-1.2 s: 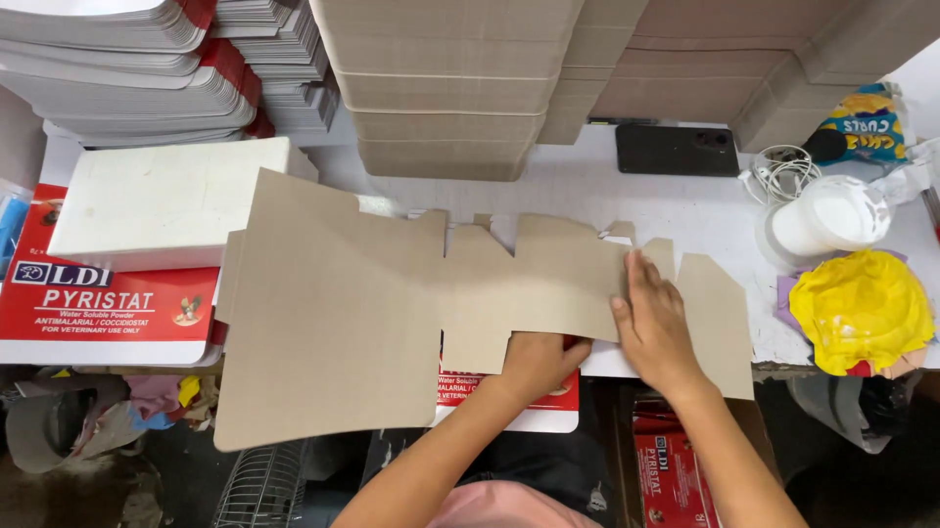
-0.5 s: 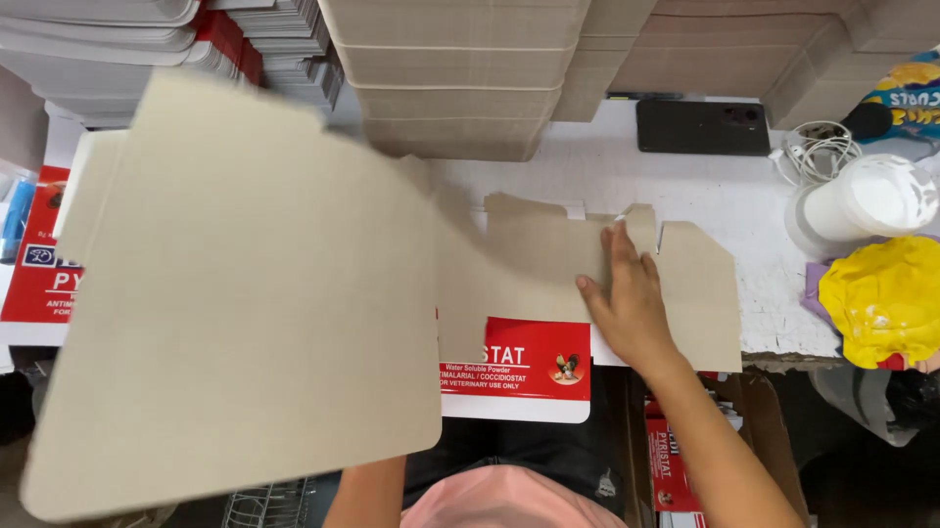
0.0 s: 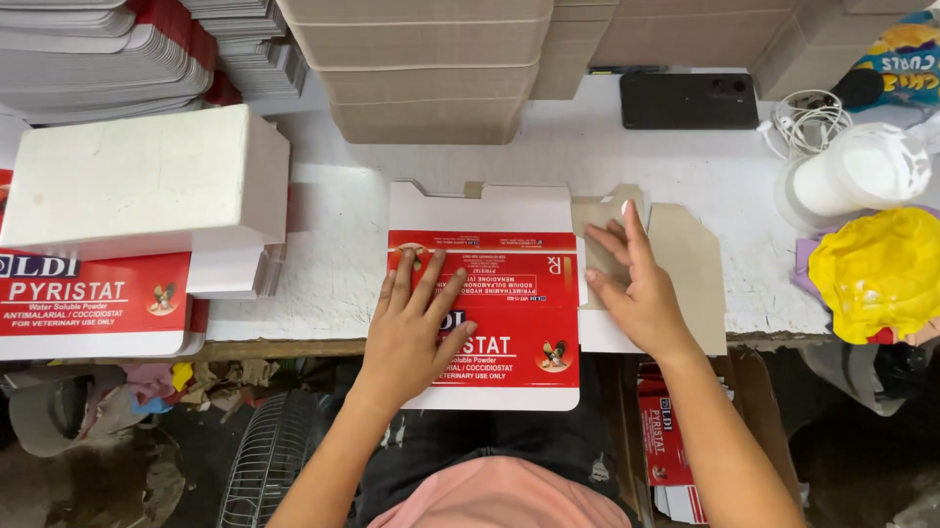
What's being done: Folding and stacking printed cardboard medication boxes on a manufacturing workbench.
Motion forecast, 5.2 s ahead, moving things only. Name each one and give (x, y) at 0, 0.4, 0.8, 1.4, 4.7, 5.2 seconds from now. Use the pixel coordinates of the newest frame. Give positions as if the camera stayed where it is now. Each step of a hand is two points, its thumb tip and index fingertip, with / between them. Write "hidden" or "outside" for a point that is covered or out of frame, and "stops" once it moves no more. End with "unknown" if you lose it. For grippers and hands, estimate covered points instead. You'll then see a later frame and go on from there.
red and white Pyristat carton: (507, 293) (505, 296) (503, 299) (503, 300) (490, 304) hidden
left hand: (472, 325)/(460, 270) (474, 330)/(461, 273) (492, 425)/(480, 328) (496, 425)/(482, 331) (584, 320)/(577, 261) (577, 411)/(572, 344)
right hand: (589, 273)/(634, 198) (584, 281)/(622, 203) (592, 274)/(619, 202) (609, 280)/(585, 268) unknown

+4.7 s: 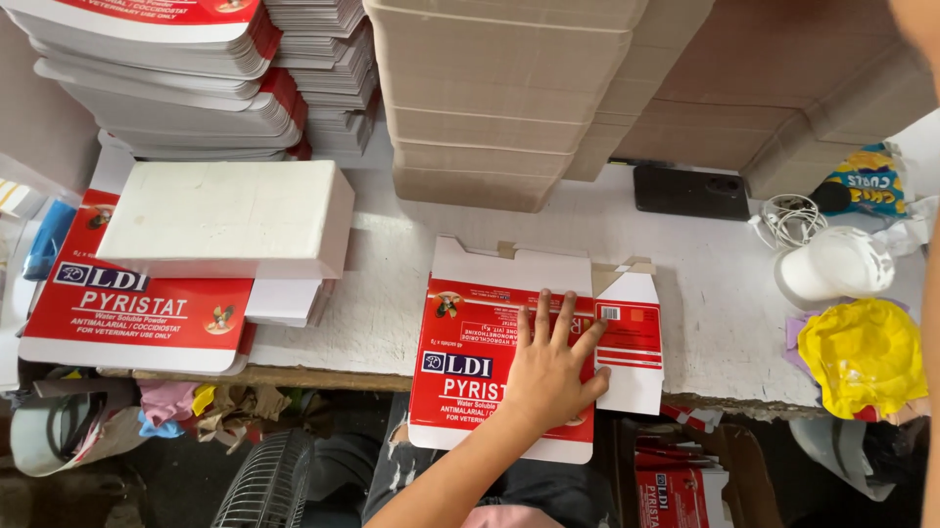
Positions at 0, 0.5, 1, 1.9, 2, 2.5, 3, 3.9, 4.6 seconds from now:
left hand: (606, 371)/(602, 317) (605, 449)/(601, 387) unknown

